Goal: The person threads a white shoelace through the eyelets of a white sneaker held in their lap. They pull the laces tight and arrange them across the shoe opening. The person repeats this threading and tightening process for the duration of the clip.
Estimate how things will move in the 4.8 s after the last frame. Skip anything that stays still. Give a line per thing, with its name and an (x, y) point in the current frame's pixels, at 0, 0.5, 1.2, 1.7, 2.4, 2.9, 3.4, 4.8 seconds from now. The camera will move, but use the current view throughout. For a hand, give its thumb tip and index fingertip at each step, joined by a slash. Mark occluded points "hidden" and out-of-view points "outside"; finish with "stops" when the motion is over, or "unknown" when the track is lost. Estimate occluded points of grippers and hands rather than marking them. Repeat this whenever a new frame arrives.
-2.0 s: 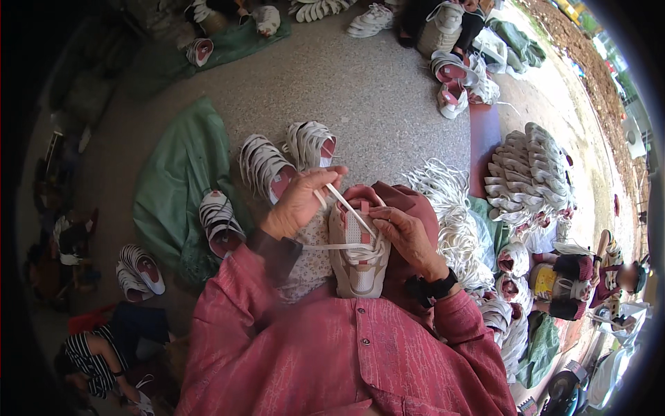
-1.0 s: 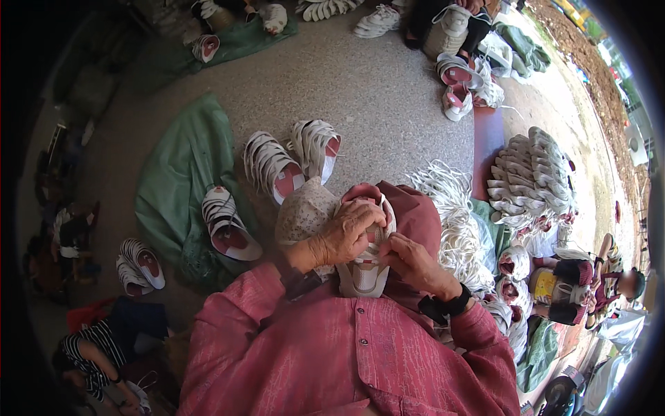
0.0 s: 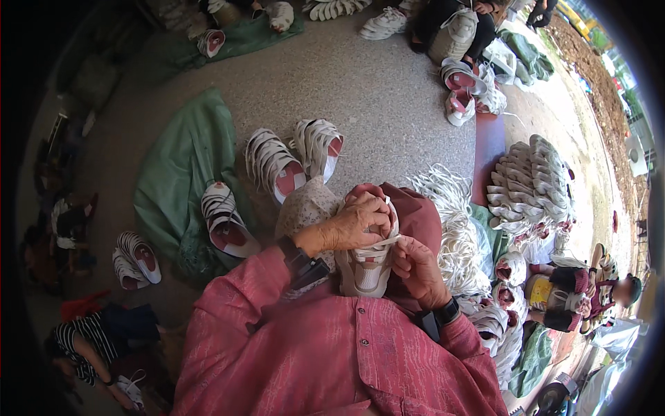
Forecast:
white shoelace: (371, 251) (372, 252) (370, 251) (366, 245) (374, 245) (359, 232) (369, 243) (365, 250)
left hand: (379, 242)/(383, 232) (381, 241)/(379, 229) (379, 234)/(373, 228) (358, 182)/(369, 186) (355, 245)/(351, 205) (354, 219)/(359, 204) (364, 231)/(372, 204) (145, 228)/(152, 211)
right hand: (405, 241)/(401, 247) (408, 238)/(397, 249) (399, 237)/(392, 248) (397, 232)/(393, 249) (381, 240)/(389, 232) (381, 235)/(386, 225) (396, 245)/(388, 236) (414, 249)/(412, 242)

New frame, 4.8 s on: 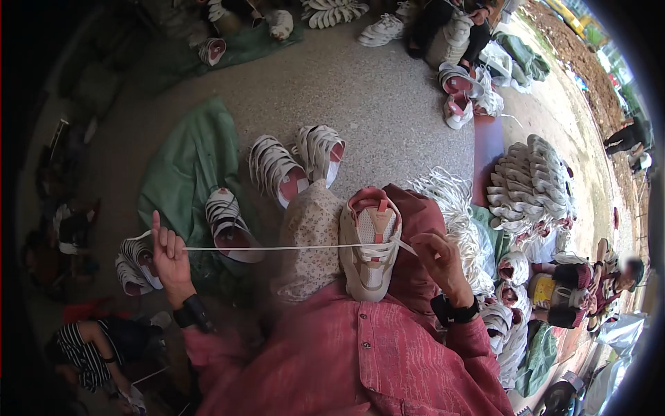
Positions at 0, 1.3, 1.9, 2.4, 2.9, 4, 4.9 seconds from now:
white shoelace: (370, 248) (365, 250) (364, 249) (367, 249) (373, 249) (433, 264) (368, 241)
left hand: (151, 230)/(158, 214) (354, 242)/(351, 245) (353, 242)/(357, 221) (359, 244)/(351, 231) (367, 248)/(363, 241) (411, 290)/(413, 280) (193, 196)/(208, 192)
right hand: (417, 247)/(415, 239) (369, 234)/(367, 229) (370, 239)/(366, 231) (369, 237)/(365, 234) (405, 195)/(396, 202) (622, 341)/(608, 349) (515, 236)/(506, 250)

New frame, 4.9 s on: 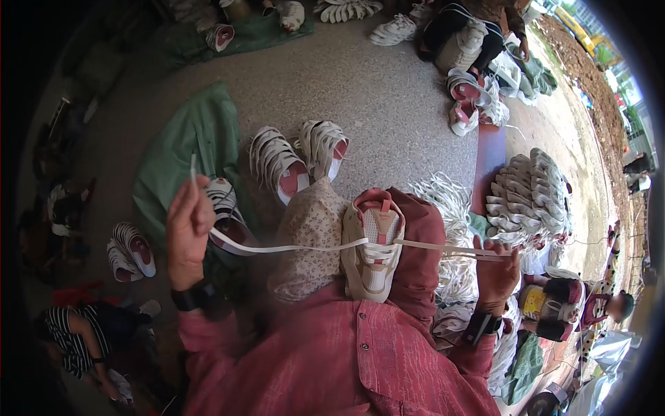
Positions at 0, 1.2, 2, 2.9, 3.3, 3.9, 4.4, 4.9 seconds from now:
left hand: (193, 187)/(209, 183) (391, 216)/(393, 214) (391, 215)/(392, 217) (391, 215)/(389, 217) (391, 215)/(392, 215) (360, 245)/(366, 243) (271, 219)/(274, 218) (329, 243)/(319, 267)
right hand: (516, 250)/(506, 263) (398, 249)/(399, 245) (397, 245)/(397, 239) (393, 242)/(389, 233) (389, 239)/(393, 230) (394, 221)/(384, 220) (399, 214)/(394, 202) (375, 227)/(381, 213)

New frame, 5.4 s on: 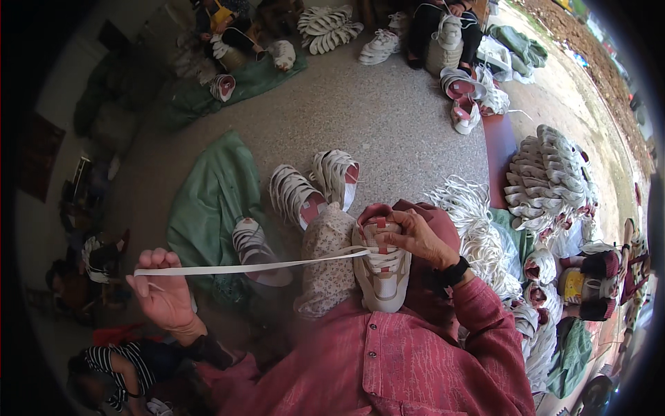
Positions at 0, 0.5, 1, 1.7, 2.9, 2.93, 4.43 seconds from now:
left hand: (123, 271)/(144, 286) (364, 244)/(366, 233) (372, 252)/(371, 248) (368, 241)/(369, 247) (374, 249)/(371, 246) (374, 249)/(371, 246) (380, 246)/(383, 221)
right hand: (382, 238)/(382, 227) (380, 226)/(374, 216) (386, 223)/(382, 224) (384, 227)/(377, 221) (385, 226)/(380, 222) (385, 226)/(379, 222) (391, 249)/(393, 245)

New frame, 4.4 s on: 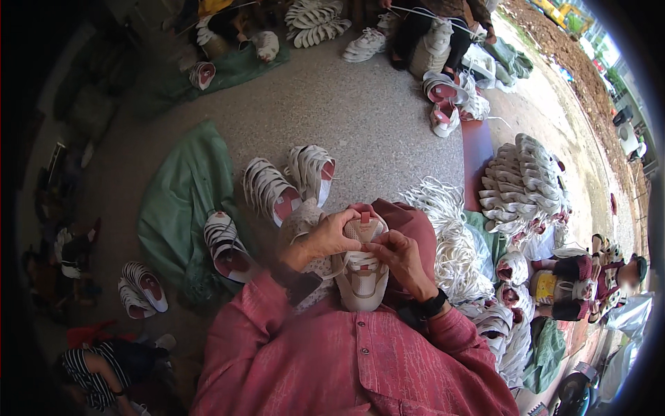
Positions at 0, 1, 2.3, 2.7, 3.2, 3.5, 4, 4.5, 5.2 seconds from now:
white shoelace: (362, 259) (366, 251) (367, 253) (367, 255) (366, 252) (371, 252) (377, 248) (359, 249) (370, 252)
left hand: (360, 245)/(363, 220) (349, 248)/(339, 222) (351, 250)/(349, 245) (357, 249)/(354, 245) (354, 244)/(350, 244) (348, 228)/(349, 219) (383, 241)/(387, 236) (369, 232)/(368, 229) (372, 243)/(371, 241)
right hand: (371, 248)/(372, 244) (479, 235)/(486, 223) (395, 247)/(390, 231) (387, 250)/(388, 245) (399, 242)/(401, 260) (471, 252)/(461, 266) (511, 252)/(507, 247) (489, 266)/(489, 261) (390, 246)/(388, 244)

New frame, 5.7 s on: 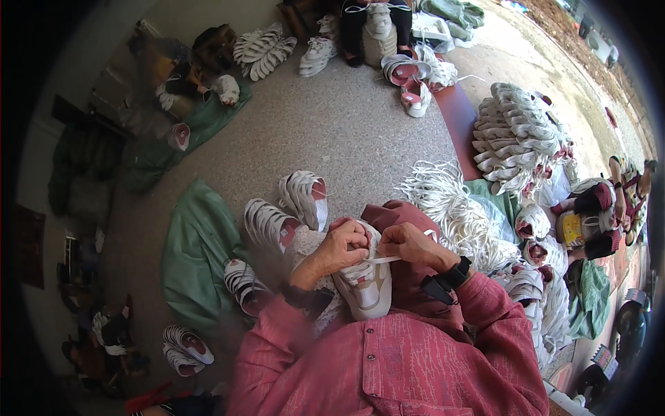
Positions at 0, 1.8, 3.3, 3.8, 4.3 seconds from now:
left hand: (365, 255)/(363, 248) (344, 232)/(341, 230) (367, 255)/(366, 245) (367, 244)/(361, 238) (362, 242)/(357, 239)
right hand: (383, 251)/(384, 251) (377, 248)/(377, 239) (396, 242)/(392, 246) (391, 243)/(393, 252) (394, 238)/(389, 242)

